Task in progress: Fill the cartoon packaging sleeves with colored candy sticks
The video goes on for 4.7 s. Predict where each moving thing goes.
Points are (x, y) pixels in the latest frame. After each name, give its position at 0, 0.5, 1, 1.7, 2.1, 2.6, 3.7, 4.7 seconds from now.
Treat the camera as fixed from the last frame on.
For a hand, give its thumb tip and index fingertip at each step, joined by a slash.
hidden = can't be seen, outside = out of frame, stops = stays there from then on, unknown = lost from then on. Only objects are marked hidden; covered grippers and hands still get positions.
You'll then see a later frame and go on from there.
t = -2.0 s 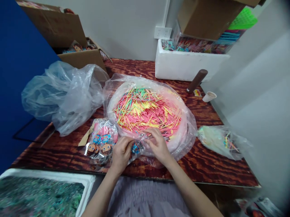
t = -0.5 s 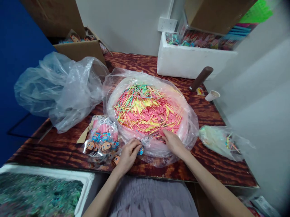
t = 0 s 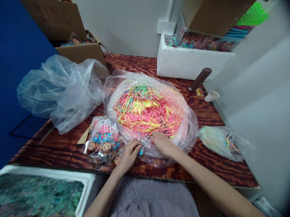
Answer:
cartoon packaging sleeve: (138, 151) (140, 150) (153, 143) (158, 148) (143, 145) (144, 148) (157, 144) (137, 146)
bunch of pink candy sticks: hidden (161, 131) (162, 135) (164, 141) (166, 134) (162, 137) (165, 137) (158, 138)
left hand: (141, 145)/(142, 150) (142, 144)/(143, 149) (154, 137)/(158, 136) (160, 143)/(165, 145) (142, 139)/(146, 139) (144, 143)/(147, 144) (158, 140)/(162, 138) (139, 136)/(139, 136)
right hand: (154, 141)/(152, 141) (159, 130)/(162, 134) (159, 135)/(156, 133) (160, 138)/(157, 137) (168, 133)/(164, 135) (166, 140)/(163, 140) (160, 134)/(156, 132) (159, 141)/(152, 139)

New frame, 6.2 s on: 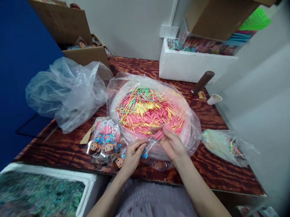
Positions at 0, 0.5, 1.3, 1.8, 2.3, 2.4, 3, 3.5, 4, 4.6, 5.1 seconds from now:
cartoon packaging sleeve: (143, 153) (143, 154) (128, 153) (107, 135) (108, 133) (108, 133) (108, 138) stops
cartoon packaging sleeve: hidden hidden hidden (135, 155) (135, 155) (135, 155) (135, 155) (135, 155) (135, 155) (139, 149) (139, 152)
bunch of pink candy sticks: (161, 133) (161, 134) (133, 145) (104, 125) (107, 124) (107, 124) (107, 128) stops
bunch of pink candy sticks: hidden hidden hidden hidden hidden hidden (171, 122) (169, 133) (169, 134) (162, 140) (163, 140)
left hand: (146, 144)/(149, 143) (145, 145)/(149, 143) (127, 142)/(127, 140) (107, 125)/(100, 118) (115, 130)/(112, 123) (116, 131)/(115, 124) (138, 135)/(140, 129) (169, 138)/(171, 124) (170, 146)/(172, 131) (138, 146)/(136, 138) (138, 144)/(137, 145)
right hand: (163, 127)/(160, 128) (161, 129)/(158, 129) (154, 139)/(150, 137) (175, 129)/(172, 128) (167, 133)/(163, 129) (166, 132)/(163, 130) (168, 123)/(167, 125) (162, 135)/(159, 133) (163, 137)/(159, 134) (162, 141)/(159, 142) (163, 141)/(159, 141)

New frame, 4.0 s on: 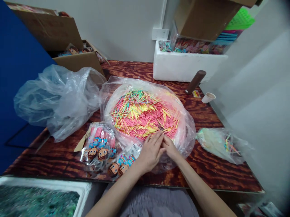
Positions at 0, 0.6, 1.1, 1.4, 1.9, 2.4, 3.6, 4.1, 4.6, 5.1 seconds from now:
cartoon packaging sleeve: (130, 160) (133, 154) (134, 157) (134, 155) (130, 151) (135, 160) (137, 159) (130, 160) (95, 151) (105, 155)
bunch of pink candy sticks: (164, 136) (157, 142) (157, 143) (158, 142) (158, 141) (157, 140) (142, 139) (132, 152) (91, 143) (104, 149)
left hand: (164, 149)/(166, 133) (133, 150)/(130, 142) (133, 148)/(132, 149) (131, 147)/(133, 146) (128, 140)/(128, 141) (136, 146)/(136, 149) (135, 149)/(138, 146) (128, 149)/(130, 146) (85, 141)/(83, 140) (100, 145)/(99, 145)
right hand: (157, 139)/(154, 136) (157, 143)/(154, 145) (158, 143)/(154, 144) (157, 143)/(154, 144) (157, 142)/(154, 143) (154, 139)/(153, 139) (139, 139)/(138, 139) (138, 146)/(133, 143) (147, 146)/(145, 147) (124, 148)/(120, 139)

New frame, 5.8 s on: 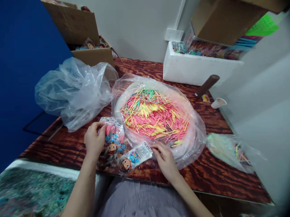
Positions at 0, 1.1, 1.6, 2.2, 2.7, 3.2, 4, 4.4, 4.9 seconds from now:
cartoon packaging sleeve: (135, 157) (145, 152) (148, 154) (145, 153) (144, 152) (147, 151) (158, 142) (169, 142) (152, 140)
bunch of pink and yellow candy sticks: hidden hidden hidden hidden hidden (184, 127) (167, 136) (172, 139) (169, 136)
left hand: (106, 126)/(105, 127) (144, 142)/(145, 144) (149, 148)/(151, 146) (147, 145)/(149, 147) (145, 144)/(147, 146) (149, 143)/(151, 146) (158, 133)/(161, 134) (172, 133)/(175, 134) (154, 128)/(155, 130)
right hand: (154, 149)/(150, 150) (164, 144)/(162, 138) (162, 147)/(159, 149) (181, 136)/(177, 136) (179, 136)/(178, 136) (181, 129)/(181, 132) (164, 138)/(163, 141) (162, 144)/(158, 142) (165, 137)/(163, 135)

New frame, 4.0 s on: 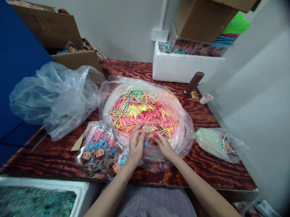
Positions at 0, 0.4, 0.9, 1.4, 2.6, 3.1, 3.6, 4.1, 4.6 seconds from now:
cartoon packaging sleeve: (145, 143) (156, 142) (139, 142) (136, 144) (132, 152) (131, 154) (133, 159) stops
bunch of pink and yellow candy sticks: (155, 135) (161, 138) (157, 135) (157, 141) (155, 143) (153, 144) (165, 130) (157, 129) (155, 130)
left hand: (144, 133)/(148, 134) (159, 132)/(162, 133) (140, 129)/(142, 131) (137, 134)/(139, 136) (132, 142)/(133, 143) (132, 145)/(133, 147) (134, 149)/(136, 153) stops
right hand: (153, 138)/(152, 140) (151, 144)/(147, 142) (153, 137)/(151, 135) (155, 144)/(153, 143) (153, 144)/(148, 145) (152, 144)/(145, 144) (163, 129)/(161, 130) (156, 132)/(153, 134) (154, 126)/(154, 127)

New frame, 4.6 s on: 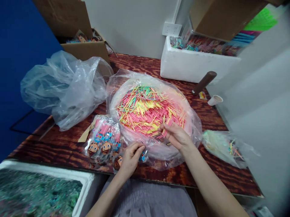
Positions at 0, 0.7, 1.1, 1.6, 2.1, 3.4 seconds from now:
cartoon packaging sleeve: (141, 156) (143, 156) (141, 159) (111, 145) (108, 138) (101, 140)
bunch of pink and yellow candy sticks: (165, 128) (148, 141) (145, 149) (114, 134) (102, 127) (97, 131)
left hand: (144, 147)/(146, 150) (143, 146)/(146, 147) (143, 147)/(146, 145) (107, 134)/(110, 131) (104, 133)/(93, 122) (96, 139)/(98, 126)
right hand: (165, 125)/(164, 125) (153, 136)/(149, 130) (146, 143)/(144, 143) (116, 136)/(119, 134) (116, 142)/(122, 136) unknown

